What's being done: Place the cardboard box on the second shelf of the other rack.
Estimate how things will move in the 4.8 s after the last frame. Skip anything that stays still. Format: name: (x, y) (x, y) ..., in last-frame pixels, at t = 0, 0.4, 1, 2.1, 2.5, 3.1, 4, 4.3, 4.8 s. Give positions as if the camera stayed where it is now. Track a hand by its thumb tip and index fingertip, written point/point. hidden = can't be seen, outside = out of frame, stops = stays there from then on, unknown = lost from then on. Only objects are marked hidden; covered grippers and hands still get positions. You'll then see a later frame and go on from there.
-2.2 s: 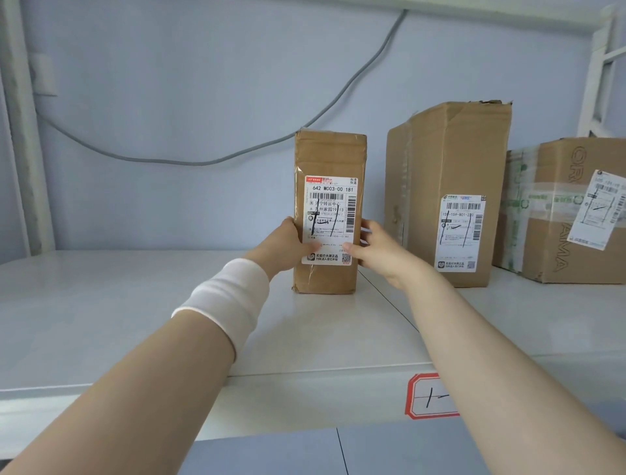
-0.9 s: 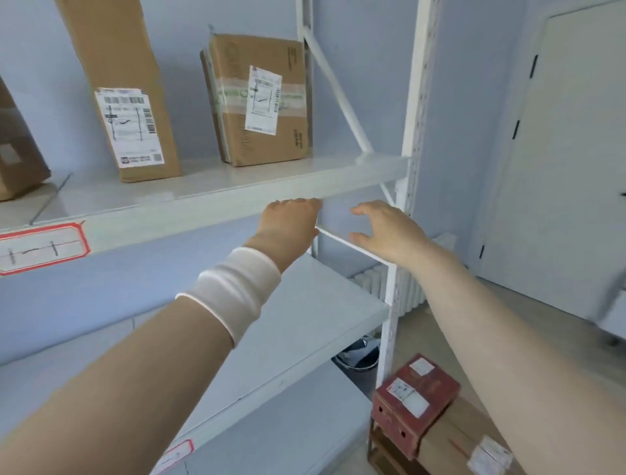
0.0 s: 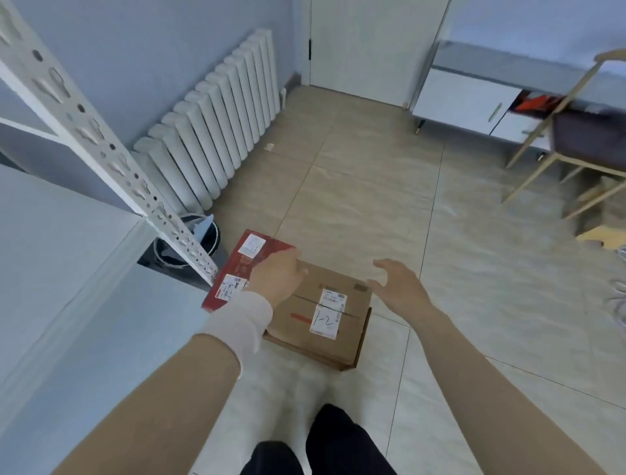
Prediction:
brown cardboard box with red stripe, marked 1-2: (321, 313) (321, 313) (327, 309) (332, 316) (267, 371) (8, 459) outside outside outside
left hand: (304, 266)/(300, 250) (294, 308)/(295, 309) (299, 293)/(281, 281) (287, 322)/(259, 318) (209, 425)/(183, 433) outside outside outside outside
right hand: (366, 277)/(372, 258) (354, 327)/(367, 317) (354, 313)/(359, 317) (378, 299)/(385, 290) (314, 321)/(316, 305) (83, 365)/(96, 329) outside/(11, 224) (27, 257)/(16, 221) outside

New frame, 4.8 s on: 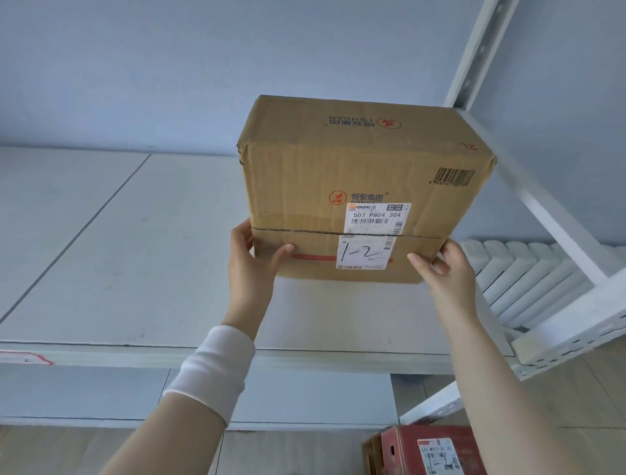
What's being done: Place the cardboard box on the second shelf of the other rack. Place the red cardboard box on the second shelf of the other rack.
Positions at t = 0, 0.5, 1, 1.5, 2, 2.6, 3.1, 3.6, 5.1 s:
brown cardboard box with red stripe, marked 1-2: (360, 194) (349, 168) (353, 164) stops
red cardboard box: (430, 452) (430, 452) (430, 452) (430, 452) (430, 452) (430, 452) (430, 452) outside outside
left hand: (289, 245)/(259, 221) (293, 209)/(266, 189) (284, 237)/(247, 211) (367, 404)/(339, 346) outside outside outside outside unknown
right hand: (409, 257)/(420, 237) (396, 220)/(410, 202) (401, 255)/(437, 232) (467, 471)/(512, 427) outside outside outside outside outside

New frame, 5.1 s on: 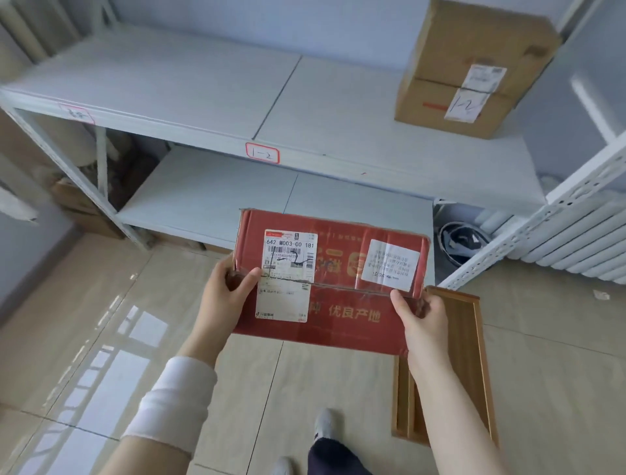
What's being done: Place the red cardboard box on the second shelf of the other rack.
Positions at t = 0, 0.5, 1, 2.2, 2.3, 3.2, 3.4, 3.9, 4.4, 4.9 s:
red cardboard box: (331, 281) (328, 136) (305, 74) (319, 82) (320, 81) (330, 61) stops
left hand: (256, 267)/(248, 258) (254, 127)/(248, 124) (240, 70)/(233, 57) (269, 118)/(247, 98) (272, 117)/(258, 100) (287, 91)/(270, 80) (276, 109)/(261, 99) (271, 151)/(265, 141) (269, 150)/(263, 140) (289, 97)/(261, 79)
right hand: (392, 287)/(406, 287) (394, 145)/(411, 148) (357, 94)/(374, 87) (353, 137)/(380, 126) (353, 136)/(373, 125) (366, 110)/(384, 105) (358, 132)/(376, 126) (333, 180)/(347, 173) (335, 175)/(349, 168) (355, 109)/(384, 101)

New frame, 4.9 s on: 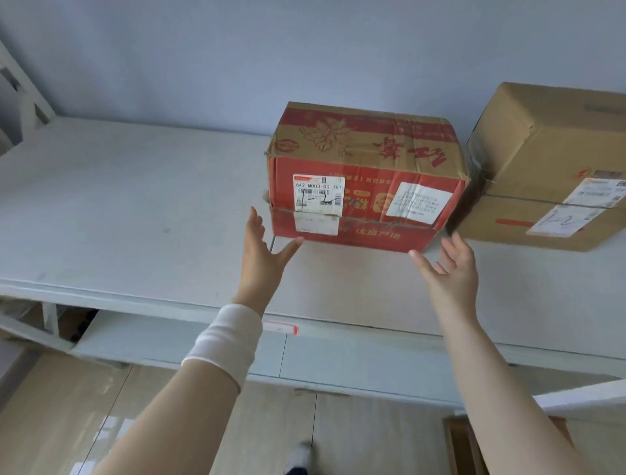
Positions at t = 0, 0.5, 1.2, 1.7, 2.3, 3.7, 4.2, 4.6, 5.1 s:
brown cardboard box with red stripe, marked 1-2: (548, 168) (548, 168) (548, 168) (548, 168) (549, 174) (580, 172) stops
red cardboard box: (364, 178) (364, 173) (375, 162) stops
left hand: (302, 239)/(253, 210) (306, 205)/(286, 185) (308, 211)/(268, 192) (484, 283)/(443, 249) (491, 217)/(464, 196) outside unknown
right hand: (409, 252)/(448, 230) (405, 222)/(426, 205) (409, 232)/(444, 216) (620, 291)/outside (578, 236)/(588, 222) outside unknown

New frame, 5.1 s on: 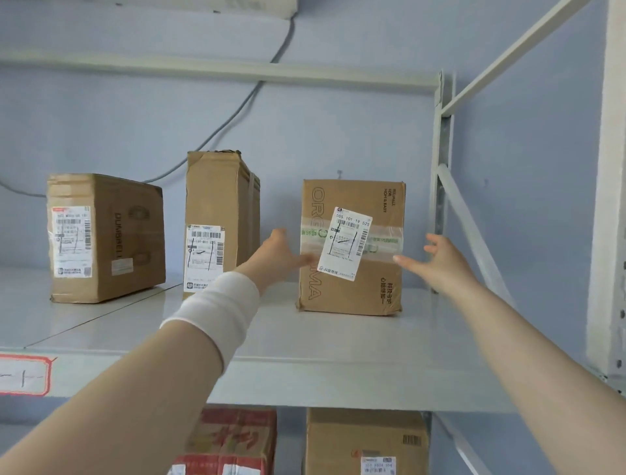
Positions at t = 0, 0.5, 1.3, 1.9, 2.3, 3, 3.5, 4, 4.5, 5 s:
cardboard box with green-and-white tape: (352, 247) (351, 247) (358, 247) (368, 246) stops
tall cardboard box with torn top: (220, 221) (220, 221) (220, 221) (220, 221) (220, 221) (230, 229) (236, 229) (230, 226) stops
left hand: (318, 254)/(281, 227) (326, 268)/(316, 262) (334, 266)/(321, 263) (314, 251)/(291, 241) (221, 213)/(224, 202) (208, 274)/(209, 260) (216, 274)/(219, 262) (199, 268)/(192, 252) (66, 210)/(80, 198) (49, 258)/(45, 243)
right hand: (391, 255)/(425, 232) (375, 284)/(378, 271) (380, 281)/(387, 268) (369, 267)/(397, 253) (276, 252)/(317, 237) (222, 274)/(246, 257) (230, 273)/(248, 256) (225, 259)/(265, 240) (121, 214)/(170, 189) (84, 259)/(141, 235)

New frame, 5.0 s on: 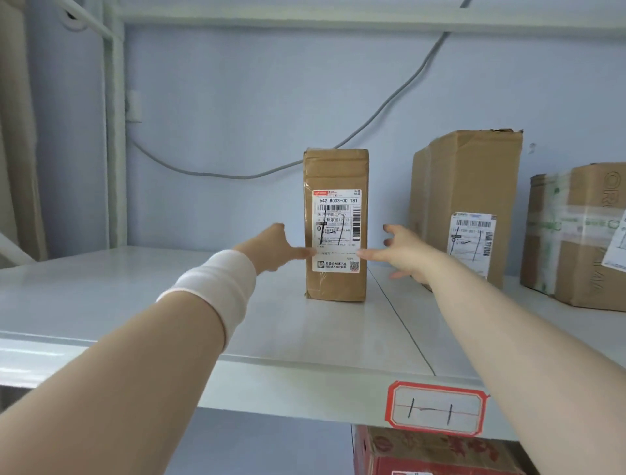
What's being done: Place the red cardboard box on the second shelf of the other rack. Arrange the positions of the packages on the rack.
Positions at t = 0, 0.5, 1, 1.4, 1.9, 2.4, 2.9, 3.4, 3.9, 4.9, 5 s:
left hand: (316, 250)/(282, 229) (330, 256)/(323, 245) (330, 256)/(321, 245) (327, 255)/(303, 231) (316, 266)/(304, 235) (494, 353)/(479, 289) unknown
right hand: (353, 251)/(382, 222) (343, 258)/(360, 228) (344, 256)/(362, 230) (350, 255)/(378, 227) (365, 271)/(396, 239) (597, 397)/(624, 318) unknown

